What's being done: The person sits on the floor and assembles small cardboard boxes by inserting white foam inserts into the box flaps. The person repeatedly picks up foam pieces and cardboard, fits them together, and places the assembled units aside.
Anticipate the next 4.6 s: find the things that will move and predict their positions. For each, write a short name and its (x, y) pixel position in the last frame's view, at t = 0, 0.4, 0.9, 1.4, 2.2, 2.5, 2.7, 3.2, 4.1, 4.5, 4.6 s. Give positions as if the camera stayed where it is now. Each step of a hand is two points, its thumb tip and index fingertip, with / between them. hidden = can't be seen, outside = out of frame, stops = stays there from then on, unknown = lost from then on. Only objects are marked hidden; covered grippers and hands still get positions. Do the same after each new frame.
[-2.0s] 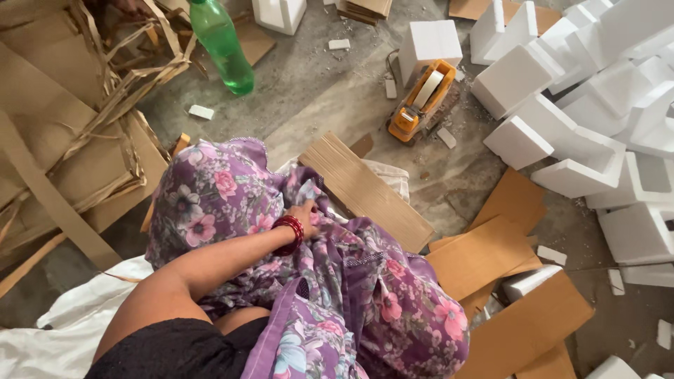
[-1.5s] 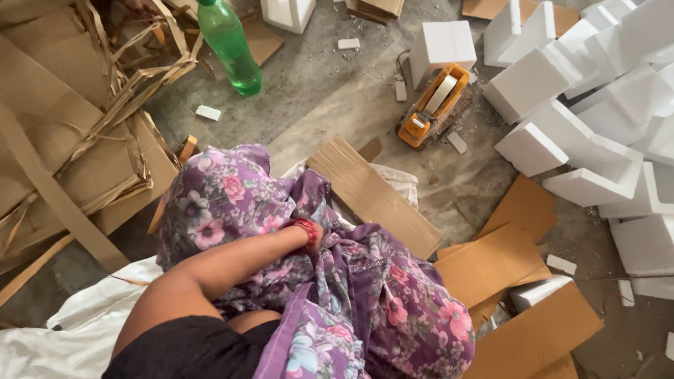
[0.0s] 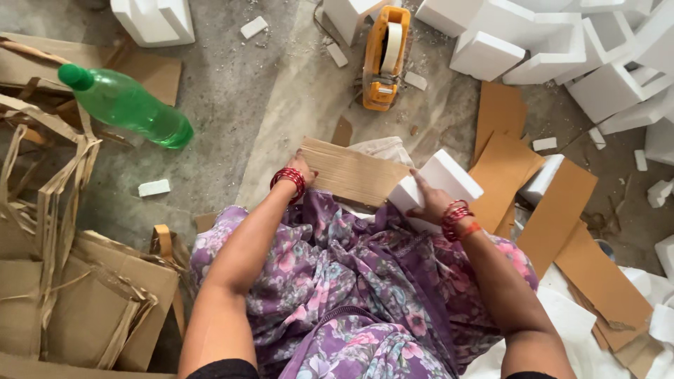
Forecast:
white U-shaped foam insert: (435, 189) (425, 173) (392, 169) (372, 171) (370, 175) (364, 171) (366, 172) (362, 174) (371, 174) stops
tan cardboard strip: (356, 172) (356, 172) (346, 173) (383, 187) (397, 182) (359, 202) (344, 200) (357, 200) (365, 205) stops
left hand: (317, 172)/(299, 150) (322, 171)/(303, 145) (325, 169)/(318, 145) (351, 182)/(336, 154) (355, 183)/(337, 154) (358, 184)/(338, 166) (341, 196)/(331, 176) (340, 207)/(365, 155) (347, 217)/(365, 163) stops
right hand: (408, 213)/(416, 167) (391, 171)/(412, 148) (358, 155)/(380, 146) (352, 149)/(344, 160) (427, 178)/(435, 182) (384, 181)/(393, 156) (398, 179)/(394, 152) (373, 149)/(351, 135) (476, 169)/(523, 161) (475, 177)/(511, 166) (468, 181)/(499, 167)

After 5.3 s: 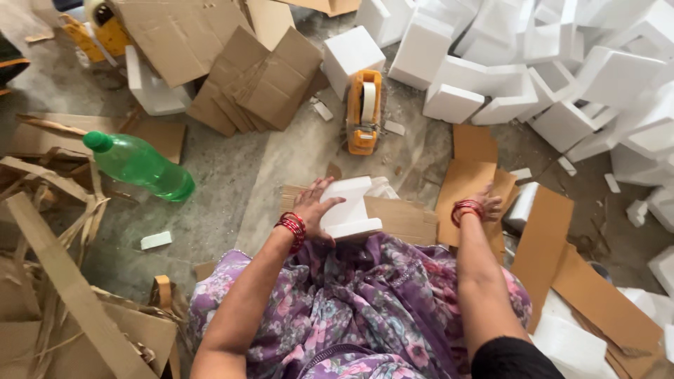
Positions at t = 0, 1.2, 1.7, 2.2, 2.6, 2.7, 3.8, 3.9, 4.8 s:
white U-shaped foam insert: (349, 208) hidden hidden (355, 229) (353, 211) stops
tan cardboard strip: (355, 237) hidden (358, 262) (356, 263) (358, 262) (360, 264) (363, 265) (361, 266) (356, 265)
orange-brown cardboard strip: (464, 200) (349, 185) (350, 192) (349, 202) (350, 209) stops
left hand: (332, 247)/(345, 199) (332, 199)/(326, 183) (333, 196)/(326, 182) (333, 197)/(330, 180) (339, 193)/(333, 177) (341, 190)/(335, 177) (348, 195)/(346, 179) (347, 195)/(345, 180) (342, 195)/(348, 178)
right hand: (459, 207)/(472, 200) (364, 192)/(363, 185) (363, 195)/(361, 195) (360, 209)/(358, 205) (357, 204)/(356, 205) (357, 205)/(356, 204) (362, 209)/(360, 203) (358, 210)/(359, 201) (364, 194)/(361, 173)

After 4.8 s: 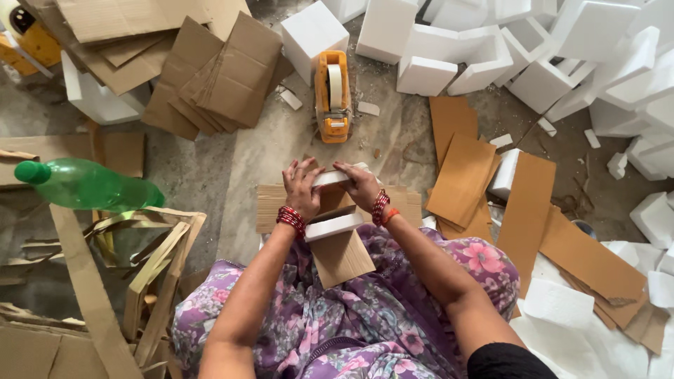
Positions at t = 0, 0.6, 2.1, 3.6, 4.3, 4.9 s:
white U-shaped foam insert: (333, 203) (332, 200) (334, 200) (336, 198) (333, 206) (350, 196)
orange-brown cardboard strip: (333, 200) (332, 194) (335, 197) (339, 195) (334, 203) (348, 193)
right hand: (342, 184)/(337, 163) (346, 135)/(348, 130) (342, 195)/(342, 192) (333, 178)/(328, 170) (340, 181)/(337, 166) (345, 142)/(346, 131)

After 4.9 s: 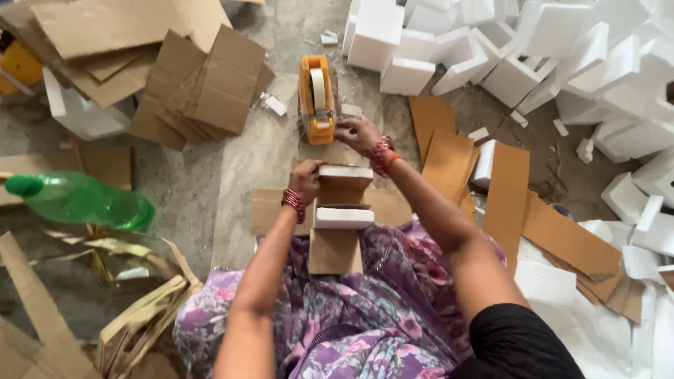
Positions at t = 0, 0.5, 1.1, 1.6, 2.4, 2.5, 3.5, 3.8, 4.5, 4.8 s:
tan cardboard strip: (336, 251) (342, 248) (344, 246) (344, 254) (343, 257) (343, 252) (347, 248) (341, 253) (344, 253) (347, 230)
left hand: (314, 180)/(326, 165) (327, 173)/(329, 159) (321, 181)/(334, 162) (334, 184)/(328, 171) (326, 185)/(324, 172) (326, 184)/(318, 173) (337, 189)/(328, 173) (327, 185)/(323, 172) (328, 240)/(308, 228) (331, 208)/(309, 205)
right hand: (336, 144)/(337, 134) (342, 162)/(342, 163) (338, 199)/(339, 198) (342, 192)/(343, 191) (327, 162)/(331, 159) (333, 168)/(336, 166) (345, 160)/(351, 173) (366, 162)/(364, 171) (368, 191)/(361, 172) (376, 185)/(374, 168)

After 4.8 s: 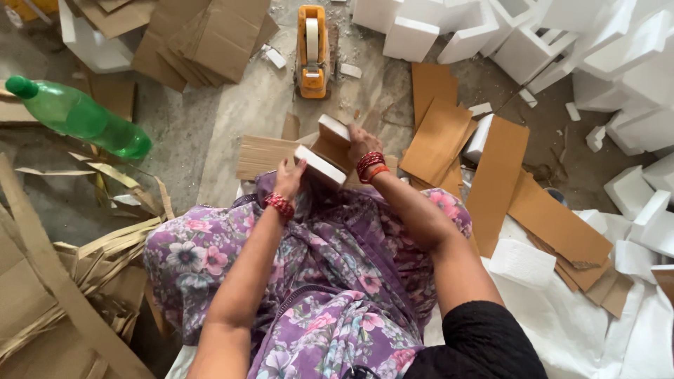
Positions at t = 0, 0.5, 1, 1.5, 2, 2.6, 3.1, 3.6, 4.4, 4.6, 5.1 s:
white U-shaped foam insert: (327, 152) (322, 143) (313, 139) (305, 139) (306, 137) (310, 138) (309, 141) (307, 137) (311, 145) stops
tan cardboard strip: (319, 184) (337, 168) (310, 174) (298, 172) (300, 171) (307, 171) (306, 174) (304, 168) (307, 176) stops
orange-brown cardboard strip: (331, 149) (315, 148) (310, 138) (304, 138) (305, 136) (306, 138) (308, 141) (307, 136) (313, 144) stops
left hand: (305, 160)/(287, 158) (292, 138)/(300, 112) (291, 121)/(310, 104) (288, 120)/(305, 105) (293, 121)/(304, 105) (290, 123)/(306, 106) (290, 123)/(305, 108) (288, 123)/(304, 105) (293, 128)/(310, 110) (293, 127)/(308, 109) (293, 129)/(305, 113)
right hand: (352, 142)/(351, 124) (352, 126)/(358, 137) (323, 127)/(328, 99) (324, 104)/(322, 95) (321, 78)/(323, 78) (321, 145)/(321, 143) (323, 134)/(332, 130) (315, 75)/(313, 83) (321, 128)/(325, 131) (324, 120)/(328, 121) (309, 132)/(312, 117)

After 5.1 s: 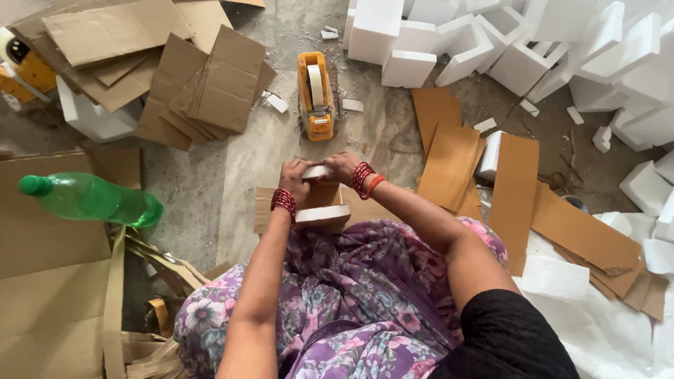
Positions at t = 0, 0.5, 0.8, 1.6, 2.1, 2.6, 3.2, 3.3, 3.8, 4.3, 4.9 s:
white U-shaped foam insert: (321, 195) (326, 190) (344, 189) (347, 187) (346, 192) (345, 192) (347, 193) (348, 193) (347, 194) (350, 199) (352, 190)
tan cardboard strip: (323, 225) (333, 222) (343, 224) (347, 220) (346, 225) (344, 226) (348, 225) (348, 226) (348, 225) (352, 229) (357, 220)
orange-brown cardboard strip: (322, 195) (326, 190) (340, 188) (335, 185) (336, 188) (334, 192) (344, 192) (344, 193) (342, 194) (345, 198) (345, 192)
left hand: (303, 182)/(313, 164) (297, 180)/(308, 162) (325, 174)/(326, 157) (320, 174)/(327, 158) (318, 178)/(328, 162) (328, 179)/(327, 164) (331, 184)/(326, 168) (332, 183)/(327, 167) (332, 179)/(315, 165) (333, 186)/(326, 171) (330, 190)/(321, 180)
right hand: (319, 181)/(319, 164) (337, 177)/(332, 162) (330, 119)/(334, 122) (335, 186)/(337, 192) (333, 197)/(336, 196) (336, 196)/(335, 192) (321, 128)/(322, 134) (321, 127)/(322, 133) (330, 162)/(333, 164) (337, 166)/(342, 168) (341, 171)/(341, 162)

